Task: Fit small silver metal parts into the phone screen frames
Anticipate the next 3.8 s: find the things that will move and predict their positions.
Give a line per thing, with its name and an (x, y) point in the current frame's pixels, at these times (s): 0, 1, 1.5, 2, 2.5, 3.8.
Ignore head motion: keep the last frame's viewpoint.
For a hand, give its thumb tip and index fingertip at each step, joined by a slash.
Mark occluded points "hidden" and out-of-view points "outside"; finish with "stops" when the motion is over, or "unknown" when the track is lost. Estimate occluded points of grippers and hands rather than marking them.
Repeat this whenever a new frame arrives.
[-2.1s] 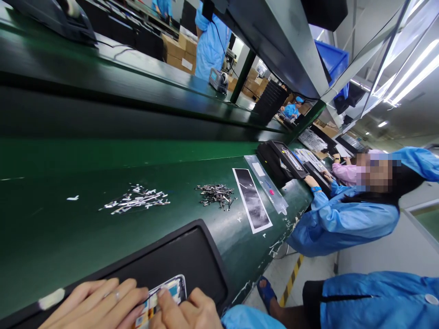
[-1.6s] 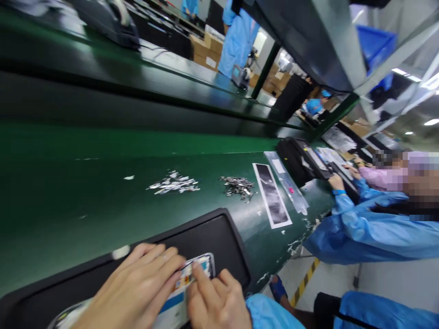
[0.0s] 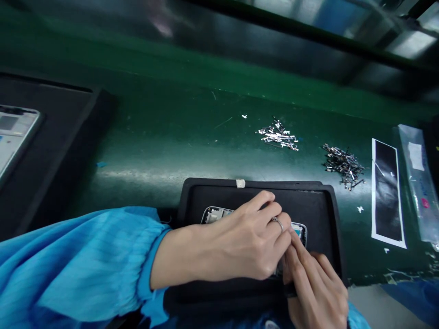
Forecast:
black pry stick: (290, 290) (291, 290) (294, 291) (295, 292) (291, 294) (274, 286)
left hand: (279, 235)/(274, 235) (281, 235)/(279, 230) (267, 226)/(269, 230) (268, 226)/(269, 231) (263, 226)/(268, 233) (248, 209)/(249, 217)
right hand: (301, 275)/(283, 247) (297, 269)/(285, 247) (297, 266)/(286, 248) (297, 265)/(287, 250) (300, 268)/(281, 245) (277, 259)/(267, 241)

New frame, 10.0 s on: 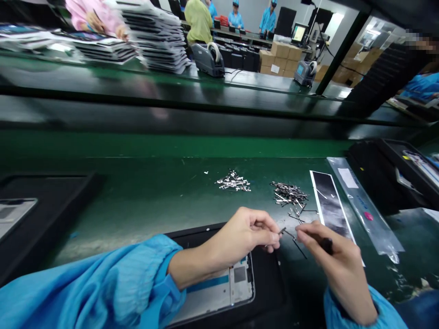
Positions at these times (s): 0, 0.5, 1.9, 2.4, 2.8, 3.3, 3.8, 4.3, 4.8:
black pry stick: (325, 245) (281, 265) (272, 264) (270, 263) (258, 280) (256, 297) (252, 301) (256, 278) (254, 276)
small silver metal strip: (282, 231) hidden (236, 277) (236, 274) hidden hidden hidden hidden hidden
left hand: (285, 239)/(281, 238) (253, 263)/(258, 270) (236, 310)/(227, 316) (230, 287)/(229, 303) (217, 256)/(220, 266) (227, 255)/(225, 267) (228, 253)/(229, 261) (231, 259)/(227, 272) (226, 258)/(224, 265)
right hand: (299, 235)/(295, 236) (259, 255)/(255, 277) (245, 260)/(248, 269) (244, 263)/(247, 270) (243, 266)/(240, 270) (248, 282)/(242, 283) (250, 285)/(239, 278) (243, 271)/(236, 273) (253, 269)/(245, 272)

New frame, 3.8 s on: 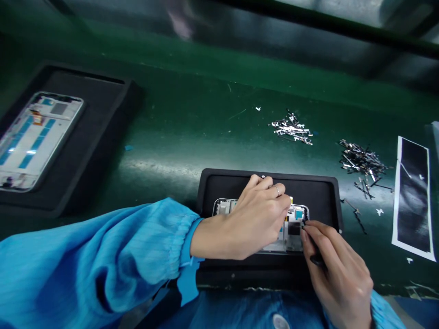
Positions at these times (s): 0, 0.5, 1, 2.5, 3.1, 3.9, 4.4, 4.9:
black pry stick: (317, 260) (334, 247) (317, 238) (294, 264) (294, 265) (293, 264) (300, 255) (296, 265)
left hand: (287, 207)/(283, 214) (295, 215)/(292, 227) (284, 211)/(279, 216) (281, 208)/(278, 213) (280, 211)/(278, 213) (280, 214)/(280, 215) (291, 210)/(288, 211) (286, 210)/(281, 214)
right hand: (310, 244)/(300, 235) (311, 232)/(304, 232) (315, 230)/(305, 230) (305, 249)/(287, 229) (302, 252)/(288, 230) (302, 249)/(287, 228) (310, 247)/(291, 219) (305, 251)/(291, 226)

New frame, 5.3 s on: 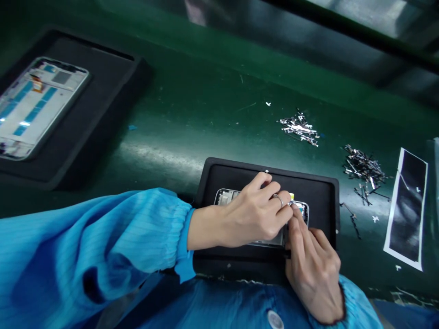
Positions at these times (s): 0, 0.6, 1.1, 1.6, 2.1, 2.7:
black pry stick: (288, 254) (305, 263) (300, 204) (298, 204) (294, 258) (292, 257)
left hand: (287, 207)/(279, 212) (277, 201)/(278, 203) (275, 201)/(276, 206) (277, 201)/(277, 206) (279, 202)/(275, 203) (268, 197)/(271, 202)
right hand: (298, 244)/(288, 217) (313, 242)/(299, 219) (305, 208)/(305, 221) (303, 214)/(299, 211) (304, 240)/(288, 216) (306, 240)/(287, 216)

